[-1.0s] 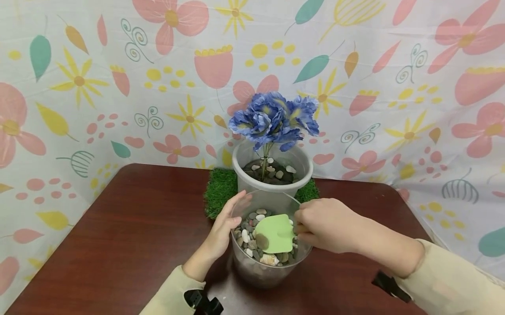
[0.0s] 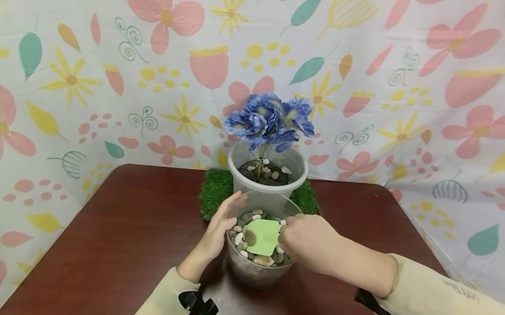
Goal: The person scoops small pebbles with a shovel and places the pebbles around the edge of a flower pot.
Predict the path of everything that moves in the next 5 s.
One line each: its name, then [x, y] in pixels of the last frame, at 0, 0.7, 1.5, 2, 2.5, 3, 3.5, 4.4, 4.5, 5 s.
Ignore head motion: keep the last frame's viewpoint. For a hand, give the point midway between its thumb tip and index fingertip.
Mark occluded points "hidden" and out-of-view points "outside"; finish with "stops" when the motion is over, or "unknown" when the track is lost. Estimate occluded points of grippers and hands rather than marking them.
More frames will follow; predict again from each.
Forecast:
scoopful of brown and white pebbles: [250, 238] [248, 242] [250, 237] [245, 234] [243, 244] [244, 236] [244, 234] [243, 230] stops

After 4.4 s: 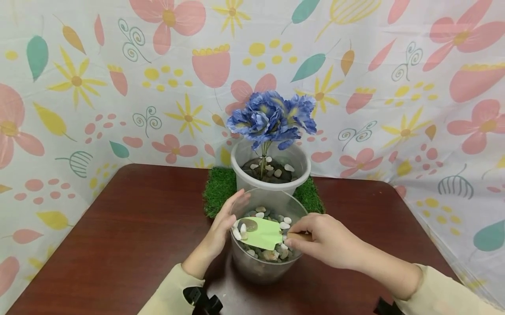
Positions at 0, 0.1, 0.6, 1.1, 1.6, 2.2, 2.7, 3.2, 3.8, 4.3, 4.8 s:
green shovel with wooden handle: [267, 234] [267, 233] [268, 230] [270, 227] [270, 224] [276, 217] [279, 206] [282, 196] [283, 187] [284, 182] [283, 178]
scoopful of brown and white pebbles: [246, 227] [246, 227] [247, 224] [248, 222] [249, 218] [254, 211] [256, 199] [262, 188] [263, 179] [264, 172] [264, 167]
right hand: [294, 244] [294, 243] [297, 240] [299, 238] [299, 233] [305, 227] [308, 216] [309, 206] [309, 199] [307, 191] [307, 188]

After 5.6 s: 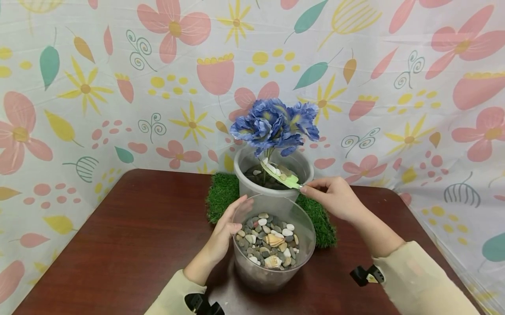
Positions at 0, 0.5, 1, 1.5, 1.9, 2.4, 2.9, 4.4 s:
green shovel with wooden handle: [288, 180] [289, 179] [290, 178] [294, 171] [292, 173] [290, 181] [284, 190] [292, 219]
right hand: [310, 191] [312, 190] [312, 190] [315, 193] [316, 196] [318, 203] [321, 207] [346, 195]

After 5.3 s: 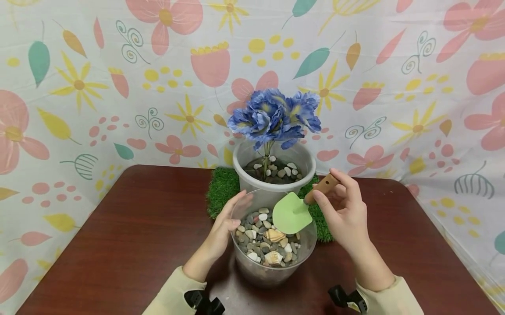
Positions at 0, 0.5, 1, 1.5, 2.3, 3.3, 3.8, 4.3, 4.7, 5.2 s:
green shovel with wooden handle: [294, 212] [285, 223] [290, 241] [286, 242] [283, 242] [277, 243] [280, 240] [271, 235] stops
scoopful of seashells and pebbles: [275, 246] [275, 246] [275, 252] [271, 251] [268, 248] [262, 250] [263, 246] [252, 238] [252, 234] [252, 231]
right hand: [331, 184] [323, 191] [325, 194] [317, 208] [315, 229] [313, 231] [317, 230] [311, 232] stops

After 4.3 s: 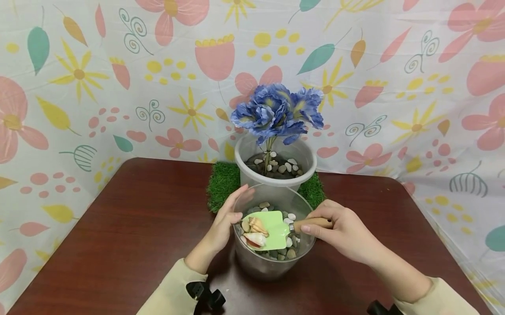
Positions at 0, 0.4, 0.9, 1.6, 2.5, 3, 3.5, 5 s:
green shovel with wooden handle: [273, 229] [275, 229] [274, 227] [275, 226] [277, 223] [277, 223] [279, 222] [281, 220]
scoopful of seashells and pebbles: [254, 232] [254, 229] [254, 226] [255, 224] [257, 222] [258, 222] [259, 218] [262, 216]

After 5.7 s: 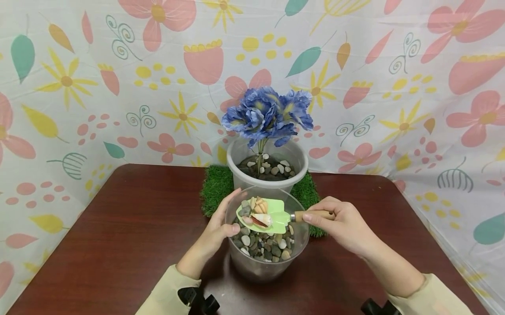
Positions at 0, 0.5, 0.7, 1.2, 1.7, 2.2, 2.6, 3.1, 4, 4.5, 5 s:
green shovel with wooden handle: [275, 216] [279, 209] [281, 206] [286, 197] [290, 186] [292, 176] [292, 169] [289, 161] [285, 154] [284, 152] [283, 147]
scoopful of seashells and pebbles: [256, 213] [259, 205] [261, 202] [266, 191] [271, 180] [273, 169] [273, 164] [271, 156] [267, 154] [266, 153] [250, 163]
right hand: [312, 216] [314, 209] [316, 206] [322, 199] [326, 190] [328, 179] [326, 171] [321, 160] [314, 151] [313, 149] [316, 143]

